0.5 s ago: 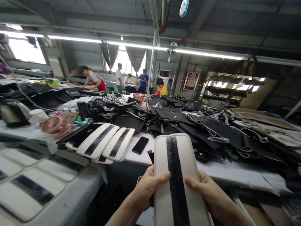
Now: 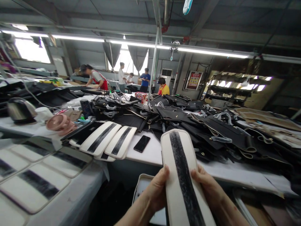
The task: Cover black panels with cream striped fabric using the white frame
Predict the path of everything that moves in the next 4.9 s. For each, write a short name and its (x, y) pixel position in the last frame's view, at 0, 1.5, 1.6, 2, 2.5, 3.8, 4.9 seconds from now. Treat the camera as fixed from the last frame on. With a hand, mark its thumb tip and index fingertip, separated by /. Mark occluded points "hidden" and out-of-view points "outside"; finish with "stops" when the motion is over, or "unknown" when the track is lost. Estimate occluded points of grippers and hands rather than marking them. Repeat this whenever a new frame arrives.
cream panel with black stripe: (184, 181) hidden hidden (172, 196) (170, 197) (171, 197) (177, 200)
black bag body with white frame: (158, 210) (171, 212) (170, 212) outside (169, 224) outside outside
left hand: (170, 166)/(186, 168) (136, 192)/(144, 197) (136, 192)/(144, 196) (138, 191)/(145, 196) (137, 188)/(145, 191) (133, 186)/(137, 185) (140, 188)/(138, 197)

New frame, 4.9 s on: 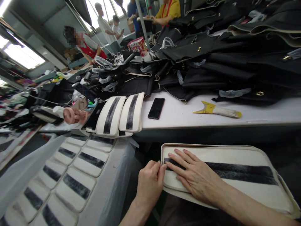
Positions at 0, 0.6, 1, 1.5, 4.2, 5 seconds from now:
cream panel with black stripe: (220, 174) (220, 173) (220, 171) (214, 171) (207, 168) (205, 172)
black bag body with white frame: (216, 200) (217, 201) (216, 198) (207, 187) hidden (204, 184)
left hand: (163, 164)/(165, 171) (165, 162)/(158, 163) (167, 163)/(159, 162) (170, 161)/(161, 163) (267, 206)/(285, 195) (260, 205)/(281, 188)
right hand: (179, 175)/(167, 164) (179, 175)/(168, 161) (179, 175)/(169, 157) (180, 175)/(172, 155) unknown

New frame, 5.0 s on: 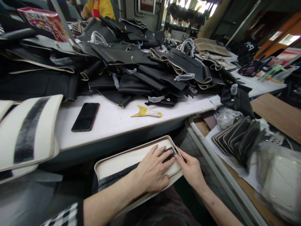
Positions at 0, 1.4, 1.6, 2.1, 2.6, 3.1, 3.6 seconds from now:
black bag body with white frame: (140, 183) (137, 177) (137, 177) (137, 178) stops
left hand: (169, 177)/(177, 159) (170, 177)/(176, 161) (169, 176)/(175, 161) (170, 177)/(176, 159) (172, 175)/(174, 159) (169, 175)/(173, 161) (167, 182)/(170, 159)
right hand: (176, 155)/(175, 147) (179, 155)/(173, 149) (178, 156)/(173, 150) (179, 157)/(173, 150) (175, 151)/(175, 159) (171, 150)/(177, 150) (167, 151)/(175, 150)

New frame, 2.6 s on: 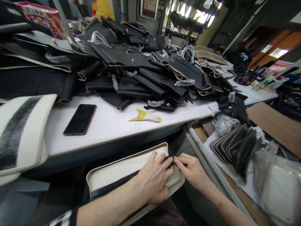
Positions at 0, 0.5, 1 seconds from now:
left hand: (172, 187)/(175, 169) (169, 187)/(174, 171) (167, 195)/(170, 169)
right hand: (175, 160)/(175, 168) (171, 159)/(176, 159) (167, 160)/(175, 158)

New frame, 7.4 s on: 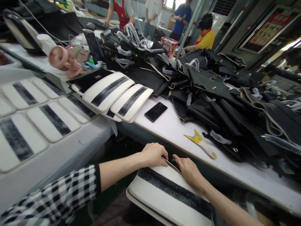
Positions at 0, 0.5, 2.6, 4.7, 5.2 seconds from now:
black bag body with white frame: (167, 206) (165, 202) (164, 204) (173, 206) (174, 205)
left hand: (167, 165)/(167, 161) (159, 160)/(160, 157) (149, 146)/(148, 152) outside outside
right hand: (174, 155)/(173, 166) (166, 152)/(164, 160) (158, 151)/(156, 154) unknown

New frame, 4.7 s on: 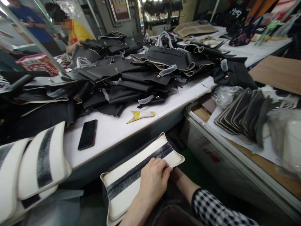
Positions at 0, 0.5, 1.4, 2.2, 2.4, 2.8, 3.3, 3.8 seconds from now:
black bag body with white frame: (143, 182) (144, 180) (145, 182) (148, 186) (147, 185) (146, 186) (146, 192) (142, 197)
left hand: (169, 168)/(168, 173) (168, 166)/(167, 172) (169, 167)/(168, 171) (162, 182)/(163, 174) (158, 179)/(159, 184) (156, 181)/(157, 183) (137, 197)/(138, 202) (120, 212)/(117, 219)

